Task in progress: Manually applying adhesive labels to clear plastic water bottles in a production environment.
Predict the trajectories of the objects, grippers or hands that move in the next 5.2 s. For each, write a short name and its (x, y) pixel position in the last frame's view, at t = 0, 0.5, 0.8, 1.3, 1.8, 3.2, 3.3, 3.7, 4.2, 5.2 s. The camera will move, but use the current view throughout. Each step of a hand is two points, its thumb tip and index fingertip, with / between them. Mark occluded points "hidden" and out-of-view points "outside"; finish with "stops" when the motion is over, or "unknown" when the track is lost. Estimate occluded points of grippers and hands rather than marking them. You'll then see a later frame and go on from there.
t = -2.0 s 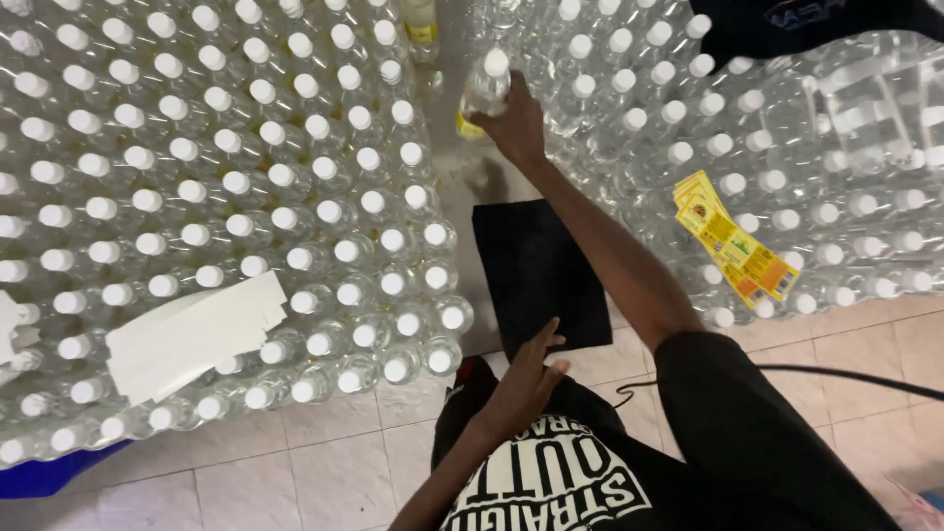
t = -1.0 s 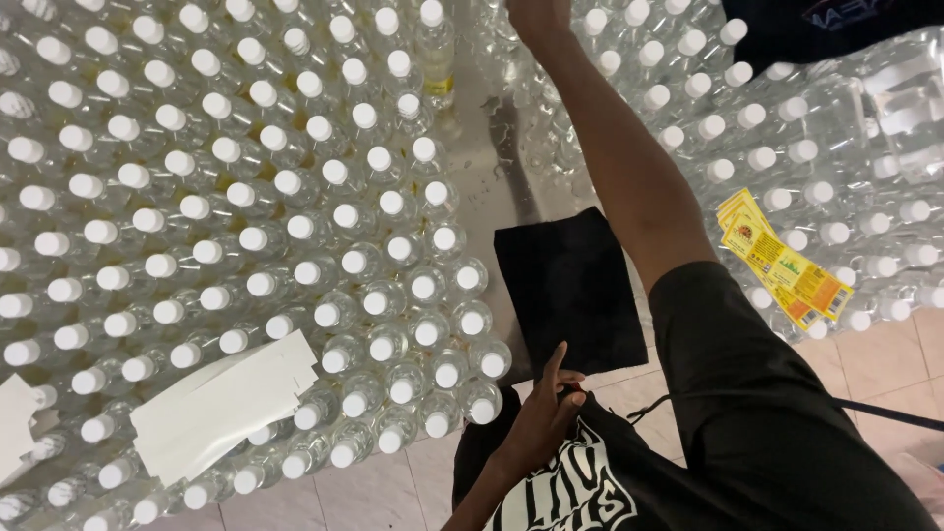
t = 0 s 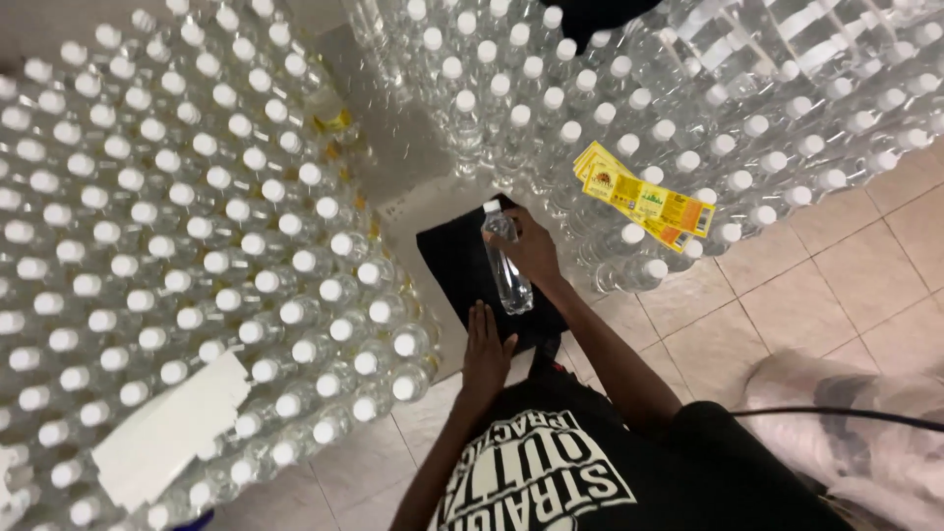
clear water bottle with white cap: (507, 260) (506, 281) (501, 281) (505, 282) (512, 285) stops
yellow adhesive label: (649, 199) (649, 199) (649, 199) (647, 200) (607, 255) (562, 278) (554, 277) (587, 311) (593, 282) (519, 262)
white label backing strip: hidden hidden hidden hidden hidden (547, 274) (540, 272) (574, 305) (571, 283) (343, 331)
left hand: (516, 335)/(489, 308) (499, 323)/(483, 296) (501, 308)/(489, 280) (501, 305)/(492, 279) (500, 272)/(516, 275) (511, 253)/(517, 252) (512, 252)/(513, 248) (592, 282)/(575, 247) (580, 306)/(565, 260) (252, 368)/(273, 350)
right hand: (482, 231)/(505, 210) (477, 258)/(497, 231) (545, 239)/(549, 219) (603, 215)/(604, 204) (626, 243)/(620, 233) (610, 296)/(605, 278) (603, 316)/(598, 298) (609, 293)/(601, 278) (595, 284)/(592, 274) (596, 257)/(591, 250)

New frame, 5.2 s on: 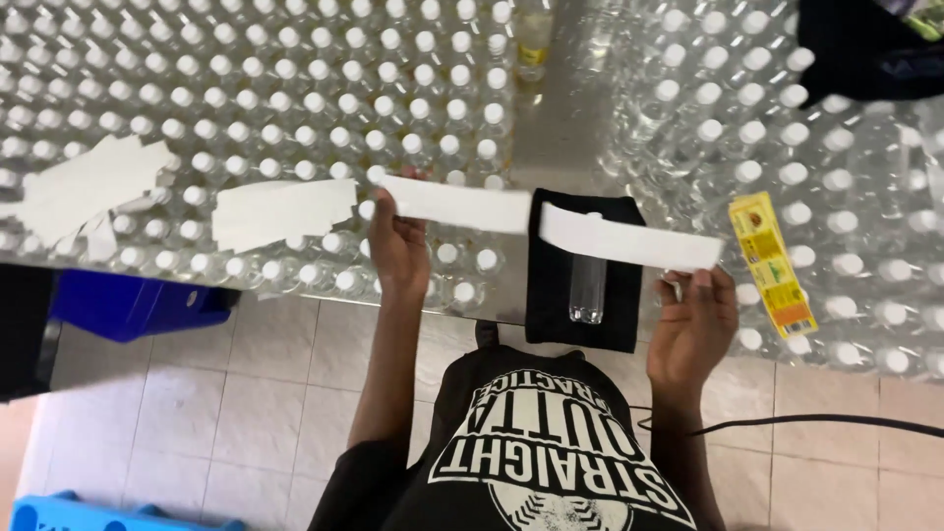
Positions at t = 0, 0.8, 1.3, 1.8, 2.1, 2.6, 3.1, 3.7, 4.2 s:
yellow adhesive label: (630, 242) (652, 255) (665, 263) (605, 272) (596, 285) (587, 293) stops
white label backing strip: (454, 204) (287, 211) stops
left hand: (377, 181)/(398, 181) (397, 225)/(386, 210) (624, 283)/(615, 251) (584, 266)/(576, 269) (577, 284)/(565, 285) (565, 293)/(553, 292) (560, 295)/(550, 292) (559, 296)/(549, 294) (576, 292)/(560, 297)
right hand: (705, 276)/(705, 267) (686, 276)/(684, 264) (641, 281)/(640, 255) (628, 290)/(620, 287) (617, 291)/(618, 291) (603, 298)/(608, 297) (601, 301)/(607, 300) stops

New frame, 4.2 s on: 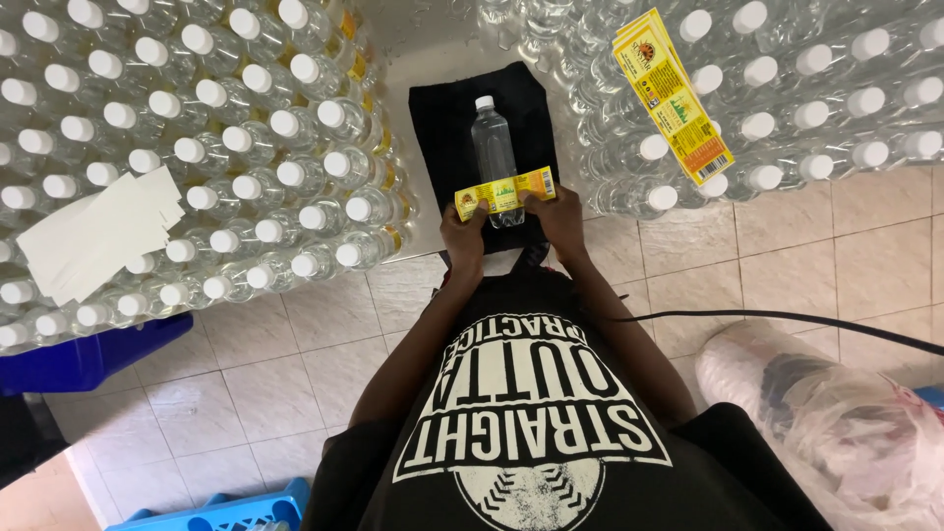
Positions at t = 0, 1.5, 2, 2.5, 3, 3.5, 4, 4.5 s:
clear water bottle with white cap: (496, 162) (491, 172) (501, 189) (581, 179) (644, 219) (602, 271) (577, 256) (433, 17)
yellow adhesive label: (504, 193) (527, 216) (541, 228) (532, 192) (552, 178) (554, 209) (517, 215) (423, 56)
left hand: (490, 196)/(477, 206) (507, 150)/(466, 121) (529, 172)/(474, 119) (600, 236)/(531, 124) (557, 222)/(554, 187) (528, 239)/(547, 208) (472, 198)/(494, 176) (500, 250)/(504, 228)
right hand: (518, 198)/(526, 186) (498, 229)/(539, 158) (531, 237)/(547, 177) (556, 210)/(606, 147) (580, 232)/(642, 169) (563, 296)/(608, 252) (551, 290)/(583, 234) (406, 40)/outside

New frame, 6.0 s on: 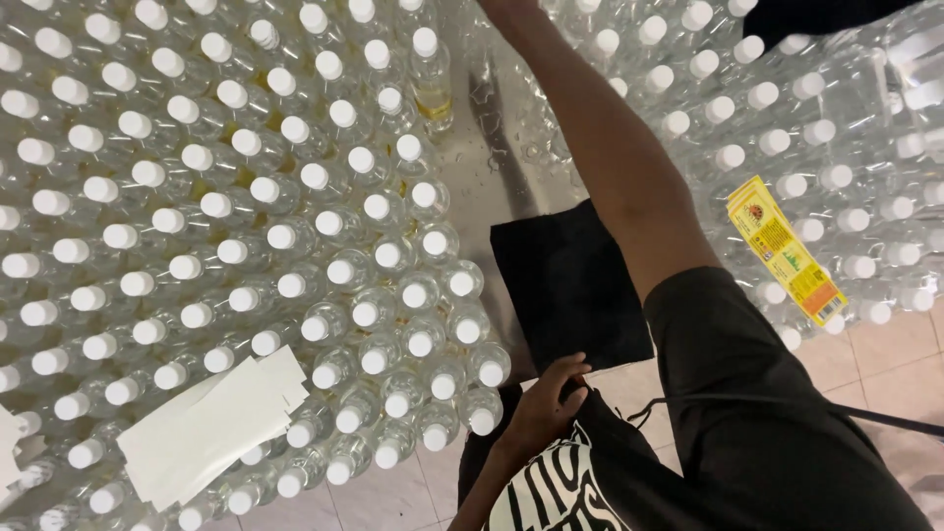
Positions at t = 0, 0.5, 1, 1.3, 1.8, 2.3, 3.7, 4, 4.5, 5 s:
clear water bottle with white cap: hidden (573, 222) (590, 301) (588, 309) (599, 305) (602, 302) (601, 310) stops
yellow adhesive label: (788, 252) (788, 252) (788, 252) (788, 252) (788, 252) (788, 252) (788, 252) (789, 253) (797, 293) (864, 364)
left hand: (583, 388)/(587, 365) (586, 389)/(583, 347) (578, 377)/(576, 359) (571, 413)/(568, 409) (624, 428)/(597, 439) (563, 431)/(562, 429) (547, 423)/(529, 431) (568, 426)/(572, 412) (731, 357)/(719, 318) (831, 359)/(813, 334)

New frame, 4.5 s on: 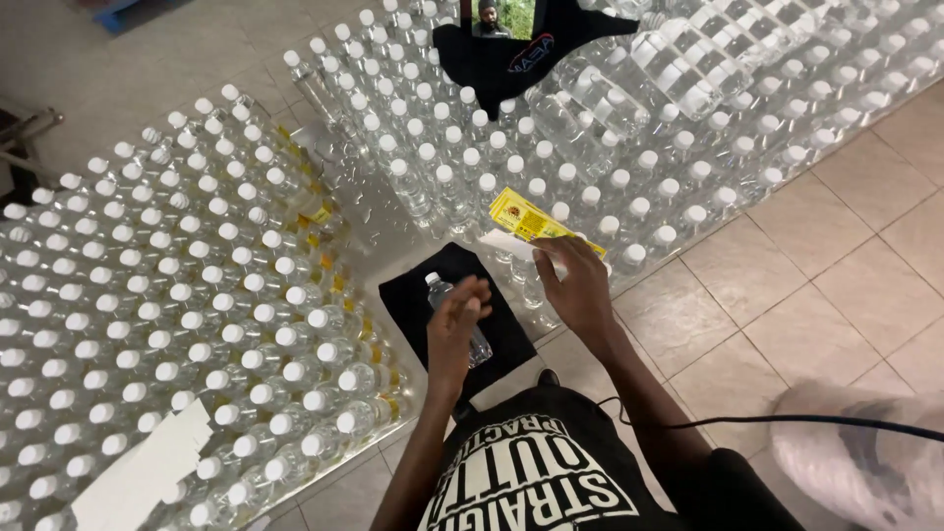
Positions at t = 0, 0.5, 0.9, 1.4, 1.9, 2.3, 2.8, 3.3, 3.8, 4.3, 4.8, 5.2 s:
yellow adhesive label: (516, 245) (541, 270) (536, 288) (471, 300) (485, 325) (495, 308) (474, 341) (496, 280) (468, 299) (437, 325) (442, 315) (464, 329)
white label backing strip: hidden hidden hidden (468, 300) (486, 323) (490, 313) (444, 331) (208, 400) (147, 477) stops
left hand: (477, 298)/(478, 278) (527, 275)/(522, 265) (518, 284)/(518, 275) (421, 295)/(425, 296) (478, 308)/(468, 285) (489, 333)/(481, 295) (408, 321)/(428, 312) (124, 450)/(141, 421) outside (443, 358)/(423, 332) (423, 330)/(425, 325) (447, 336)/(449, 338)
right hand: (537, 250)/(533, 242) (540, 284)/(540, 255) (526, 282)/(527, 272) (511, 296)/(508, 291) (504, 306)/(500, 306) (503, 302)/(496, 302) (482, 319)/(477, 319) (539, 271)/(534, 264) (514, 287)/(507, 281) (449, 321)/(445, 320) (460, 352)/(455, 349) (488, 323)/(492, 327)

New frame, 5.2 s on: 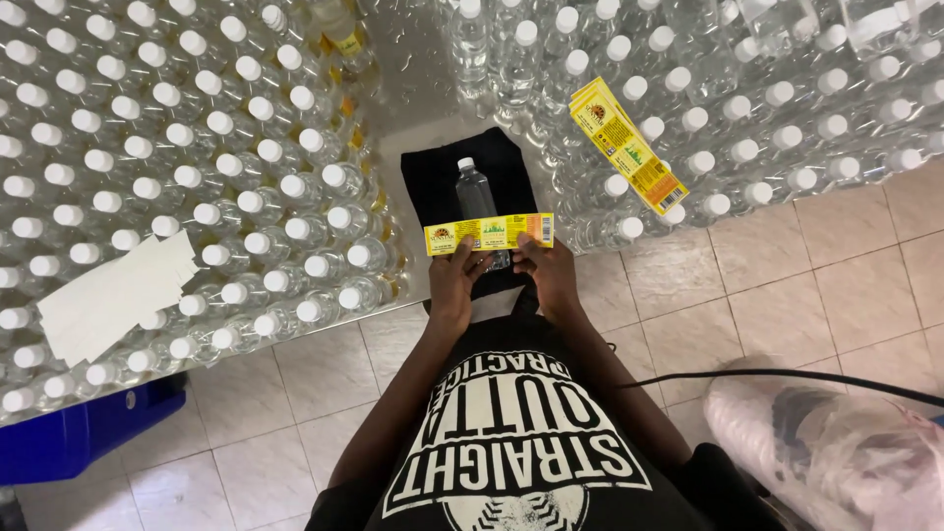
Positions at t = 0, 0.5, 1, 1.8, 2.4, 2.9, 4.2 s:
yellow adhesive label: (490, 233) (486, 237) (486, 240) (486, 243) (486, 237) (517, 238) (520, 255)
left hand: (470, 235)/(468, 237) (475, 241)/(468, 252) (473, 243)/(469, 253) (473, 244)/(468, 256) (478, 244)/(469, 249) (459, 233)/(435, 213) (509, 191)/(470, 173)
right hand: (518, 234)/(519, 239) (510, 237)/(514, 237) (506, 239)/(510, 238) (506, 243)/(510, 237) (495, 240)/(509, 229) (511, 254)/(529, 214) (509, 250)/(517, 196)

